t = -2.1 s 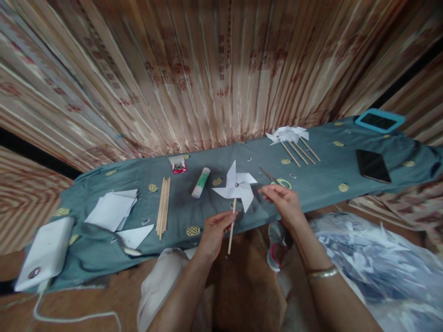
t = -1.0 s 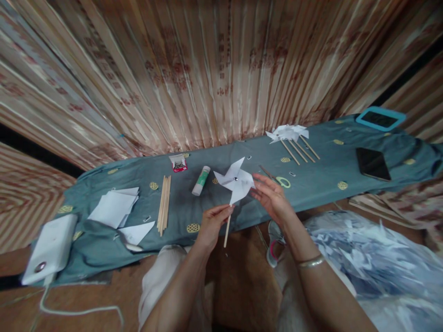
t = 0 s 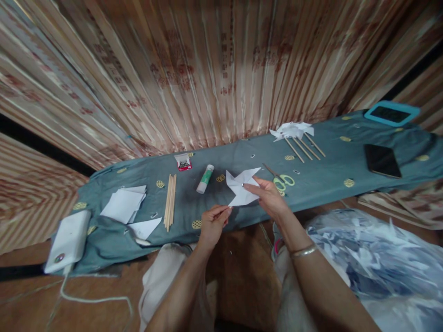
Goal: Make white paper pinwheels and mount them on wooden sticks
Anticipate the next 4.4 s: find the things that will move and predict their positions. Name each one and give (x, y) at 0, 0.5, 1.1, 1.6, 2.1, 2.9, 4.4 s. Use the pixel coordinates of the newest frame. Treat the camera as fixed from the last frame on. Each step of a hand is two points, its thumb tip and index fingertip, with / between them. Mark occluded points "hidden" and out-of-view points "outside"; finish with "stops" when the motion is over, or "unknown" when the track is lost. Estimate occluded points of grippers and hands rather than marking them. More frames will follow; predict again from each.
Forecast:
white paper pinwheel on a wooden stick: (243, 187) (241, 180) (238, 177) (232, 180) (232, 179) (236, 183) (233, 182)
left hand: (234, 209)/(234, 210) (230, 199)/(230, 200) (228, 194)/(228, 197) (222, 198)/(224, 203) (218, 197)/(222, 197) (222, 199)/(225, 203) (218, 198)/(223, 198)
right hand: (244, 187)/(242, 182) (242, 178)/(241, 173) (239, 174)/(237, 171) (231, 177)/(231, 175) (230, 177)/(232, 174) (234, 180)/(235, 175) (230, 180)/(235, 176)

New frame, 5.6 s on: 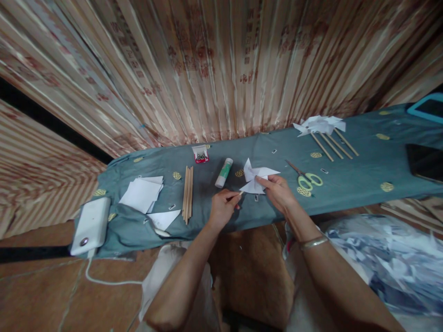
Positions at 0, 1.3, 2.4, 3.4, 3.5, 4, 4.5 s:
white paper pinwheel on a wooden stick: (255, 179) (260, 176) (261, 176) (257, 175) (257, 175) (260, 175) (265, 176)
left hand: (240, 196)/(244, 196) (246, 195)/(249, 196) (247, 195)/(250, 195) (252, 190)/(252, 196) stops
right hand: (254, 179)/(256, 178) (259, 175)/(257, 173) (260, 174)/(255, 173) (258, 174)/(254, 172) (257, 174)/(253, 172) (259, 172)/(256, 170) (264, 174)/(260, 172)

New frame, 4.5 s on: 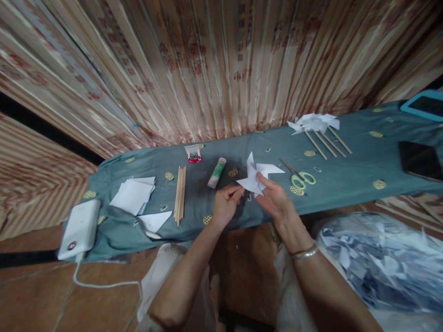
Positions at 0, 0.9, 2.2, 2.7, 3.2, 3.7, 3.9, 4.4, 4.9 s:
white paper pinwheel on a wooden stick: (257, 175) (248, 169) (256, 173) (257, 174) (258, 174) (257, 176) stops
left hand: (243, 189)/(247, 194) (237, 187)/(237, 184) (243, 190)/(245, 188) (245, 190)/(247, 189) (246, 191)/(248, 192) (246, 191)/(249, 194) stops
right hand: (255, 174)/(252, 172) (276, 163)/(264, 169) (256, 174)/(258, 173) (257, 173)/(260, 174) (257, 174)/(258, 175) (257, 175)/(258, 176) (257, 175)/(257, 175) stops

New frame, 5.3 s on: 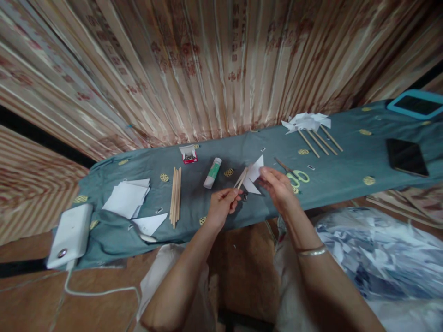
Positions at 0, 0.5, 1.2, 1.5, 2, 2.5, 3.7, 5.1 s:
white paper pinwheel on a wooden stick: (250, 174) (251, 178) (250, 178) (249, 178) (250, 179) (248, 180) (248, 180) (251, 195)
left hand: (242, 189)/(243, 193) (245, 192)/(246, 199) (245, 192)/(246, 199) (244, 191)/(244, 198) (243, 193)/(244, 199) (243, 191)/(244, 198) (244, 193)/(244, 199) (246, 222)/(248, 231)
right hand: (260, 169)/(258, 170) (265, 166)/(259, 165) (253, 177)/(258, 175) (250, 177)/(256, 173) (254, 181)/(254, 172) (252, 182)/(253, 176) (249, 179)/(254, 180) (253, 193)/(255, 196)

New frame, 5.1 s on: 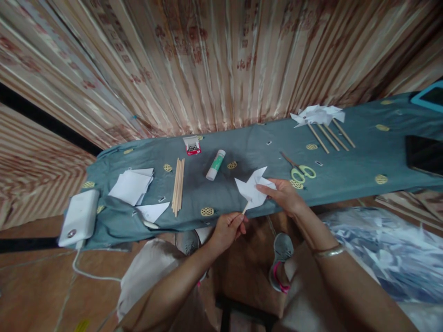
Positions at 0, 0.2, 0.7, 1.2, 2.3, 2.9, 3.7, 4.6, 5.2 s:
left hand: (247, 214)/(249, 223) (249, 214)/(250, 224) (246, 216)/(248, 224) (244, 214)/(246, 222) (239, 214)/(238, 226) (224, 195)/(227, 195) (232, 191)/(232, 191) stops
right hand: (256, 186)/(257, 189) (256, 186)/(257, 188) (254, 187)/(256, 190) (256, 187)/(260, 181) (257, 194)/(256, 190) (253, 188)/(250, 187) stops

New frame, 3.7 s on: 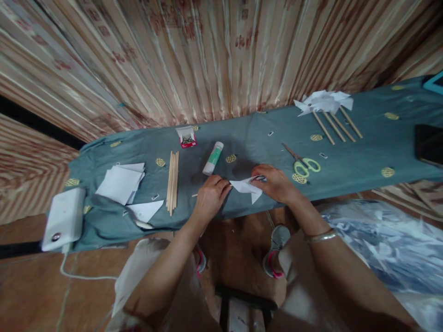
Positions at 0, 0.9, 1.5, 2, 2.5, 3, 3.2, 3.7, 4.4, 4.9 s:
white paper pinwheel on a wooden stick: (248, 185) (249, 185) (248, 185) (252, 170) (254, 170) (255, 169) (254, 167) (252, 161) (253, 168) (247, 160)
left hand: (231, 186)/(230, 186) (231, 184)/(229, 187) (232, 184)/(230, 187) (232, 181)/(230, 185) (236, 182)/(234, 186) (238, 181)/(234, 185) (238, 181)/(235, 185) (240, 180)/(237, 185) (236, 182)/(235, 185) (258, 187)/(253, 188)
right hand: (253, 181)/(250, 180) (254, 181)/(249, 178) (253, 180)/(250, 178) (260, 172)/(259, 163) (258, 169)/(261, 167) (256, 169)/(258, 167) (257, 167)/(258, 164) (252, 161)/(251, 160) (255, 168)/(255, 163) (250, 160)/(251, 158)

